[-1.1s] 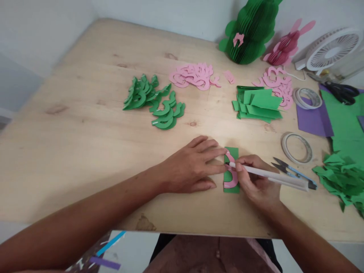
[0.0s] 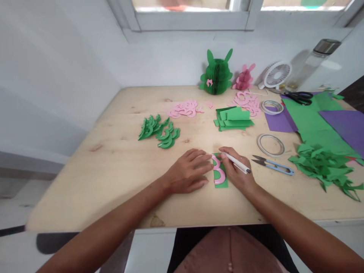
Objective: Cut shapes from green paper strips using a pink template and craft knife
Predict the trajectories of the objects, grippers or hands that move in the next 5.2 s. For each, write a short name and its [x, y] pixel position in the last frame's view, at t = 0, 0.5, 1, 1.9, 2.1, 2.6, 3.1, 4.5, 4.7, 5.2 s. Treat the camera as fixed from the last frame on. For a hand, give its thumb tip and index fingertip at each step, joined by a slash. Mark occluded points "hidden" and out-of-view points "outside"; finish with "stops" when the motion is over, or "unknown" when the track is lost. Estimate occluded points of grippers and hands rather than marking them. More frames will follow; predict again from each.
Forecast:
white pen: [237, 162] [234, 160] [233, 157] [234, 154] [234, 154] [239, 154] [242, 155] [241, 161] [242, 169] [238, 191]
pink curvy paper template: [218, 169] [217, 169] [204, 168] [199, 167] [197, 168] [185, 167] [180, 171] [180, 171] [180, 171] [185, 166]
left hand: [207, 180]/[213, 169] [213, 208]/[218, 183] [200, 196]/[205, 178] [208, 188]/[207, 173] [209, 187]/[208, 170] [200, 183]/[197, 168] [218, 201]/[220, 185] [218, 205]/[219, 186] [217, 203]/[218, 185] [198, 191]/[202, 177]
right hand: [222, 155]/[218, 152] [223, 156]/[219, 153] [224, 155]/[218, 152] [226, 153]/[220, 150] [226, 153]/[221, 149] [227, 151]/[222, 149] [230, 151]/[225, 147] [231, 154]/[224, 147] [230, 164]/[221, 155] [229, 180]/[219, 172]

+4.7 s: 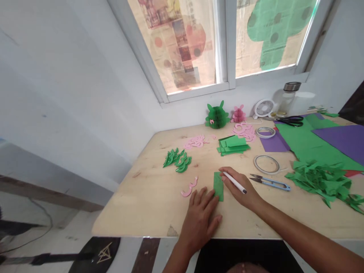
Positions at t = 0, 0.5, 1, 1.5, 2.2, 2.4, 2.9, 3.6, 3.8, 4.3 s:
white pen: [234, 182] [235, 203] [231, 205] [233, 202] [250, 189] [251, 187] [255, 184] [236, 192] [229, 194] [219, 168]
pink curvy paper template: [190, 188] [193, 184] [189, 175] stops
green paper strip with traced outline: [218, 187] [218, 187] [218, 187] [218, 187] [218, 187] [218, 187] [218, 187] [218, 187] [218, 185] [212, 166]
plain green paper strip: hidden hidden hidden hidden hidden hidden [224, 146] [188, 189] stops
left hand: [219, 216]/[220, 200] [202, 203]/[205, 192] [193, 191]/[194, 180] [199, 177]/[202, 170] [231, 149]/[229, 144] unknown
right hand: [223, 178]/[218, 172] [226, 193]/[218, 186] [223, 195]/[216, 191] [226, 192]/[218, 186] [239, 178]/[233, 171] [240, 176]/[234, 167] [244, 174]/[239, 164] [227, 187]/[221, 181] [223, 192]/[216, 183] [215, 169]/[211, 163]

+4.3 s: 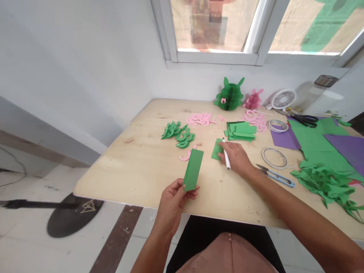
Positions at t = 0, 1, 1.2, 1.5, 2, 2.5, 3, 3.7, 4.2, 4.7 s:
white pen: [226, 153] [240, 174] [237, 169] [235, 186] [236, 189] [235, 188] [234, 189] [234, 188] [236, 185] [237, 183]
pink curvy paper template: [187, 155] [187, 155] [187, 155] [187, 155] [187, 155] [187, 155] [188, 154] [204, 165] [223, 177] [225, 178]
plain green paper strip: [193, 170] [222, 175] [224, 174] [224, 174] [225, 179] stops
left hand: [193, 185]/[190, 187] [220, 198]/[226, 188] [227, 202]/[228, 188] [227, 203]/[228, 187] [223, 199]/[227, 187] [207, 182]/[212, 177] [183, 160]/[184, 162] [197, 168]/[199, 172] [221, 186]/[225, 182] [226, 195]/[227, 181]
right hand: [221, 154]/[218, 147] [224, 168]/[222, 161] [230, 165]/[229, 156] [231, 179]/[224, 171] [231, 183]/[223, 174] [231, 183]/[222, 173] [231, 183]/[223, 176] [230, 184]/[223, 174] [230, 184]/[225, 168] [230, 183]/[225, 169]

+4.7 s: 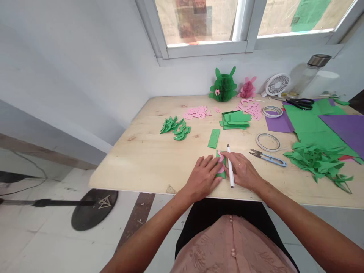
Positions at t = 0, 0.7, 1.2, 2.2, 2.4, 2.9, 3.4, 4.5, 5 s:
white pen: [230, 166] [230, 167] [228, 170] [231, 175] [232, 175] [237, 169] [229, 167] [227, 184] [232, 177]
pink curvy paper template: [221, 164] [222, 166] [221, 165] [224, 164] [225, 162] [227, 160] [226, 158] [220, 169] [221, 169]
plain green paper strip: [221, 165] [221, 165] [221, 165] [220, 164] [221, 163] [219, 161] [218, 159] [222, 173] [223, 172]
left hand: [221, 178]/[223, 166] [221, 177]/[224, 169] [213, 170]/[220, 164] [218, 176]/[220, 175] [217, 176]/[218, 177] [214, 174]/[215, 178] [215, 175]/[219, 176] [213, 184]/[217, 182] [216, 185]/[224, 176]
right hand: [224, 167]/[219, 154] [224, 168]/[218, 156] [223, 168]/[217, 158] [223, 170]/[218, 165] [226, 167]/[221, 166] [229, 165]/[226, 160] [228, 161]/[223, 160] [224, 176]/[220, 173] [231, 172]/[224, 166]

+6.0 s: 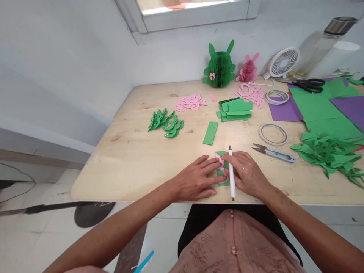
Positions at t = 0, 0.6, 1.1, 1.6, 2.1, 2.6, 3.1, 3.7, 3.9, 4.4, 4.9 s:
left hand: [218, 194]/[227, 180] [217, 193]/[227, 180] [217, 193]/[227, 180] [217, 193]/[227, 180] [216, 178]/[218, 169] [219, 180]/[219, 167] [221, 179]/[220, 165] [222, 179]/[222, 164] [222, 179]/[222, 164] [223, 180]/[221, 164] [219, 178]/[220, 164]

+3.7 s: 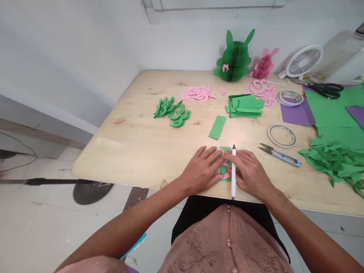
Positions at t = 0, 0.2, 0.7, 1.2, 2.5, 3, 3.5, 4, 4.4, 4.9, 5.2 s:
left hand: [225, 175]/[226, 160] [225, 175]/[226, 160] [226, 175]/[225, 160] [222, 174]/[224, 160] [218, 177]/[222, 166] [218, 176]/[222, 165] [220, 175]/[222, 166] [221, 175]/[223, 165] [221, 175]/[223, 164] [220, 177]/[223, 165] [218, 177]/[224, 164]

